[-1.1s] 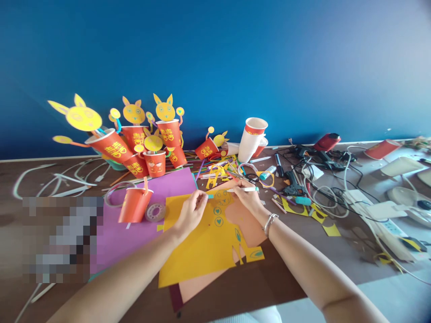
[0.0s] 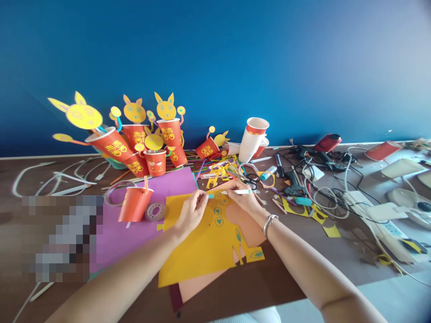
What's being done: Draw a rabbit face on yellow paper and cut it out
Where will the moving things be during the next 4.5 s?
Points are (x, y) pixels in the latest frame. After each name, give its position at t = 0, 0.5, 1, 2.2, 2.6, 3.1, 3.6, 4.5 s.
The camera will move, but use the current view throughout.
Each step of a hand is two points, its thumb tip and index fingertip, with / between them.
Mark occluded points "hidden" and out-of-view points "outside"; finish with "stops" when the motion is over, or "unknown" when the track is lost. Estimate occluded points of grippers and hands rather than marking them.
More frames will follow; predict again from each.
right hand: (228, 190)/(229, 193) (227, 191)/(228, 193) (226, 191)/(228, 194) (233, 187)/(238, 192) stops

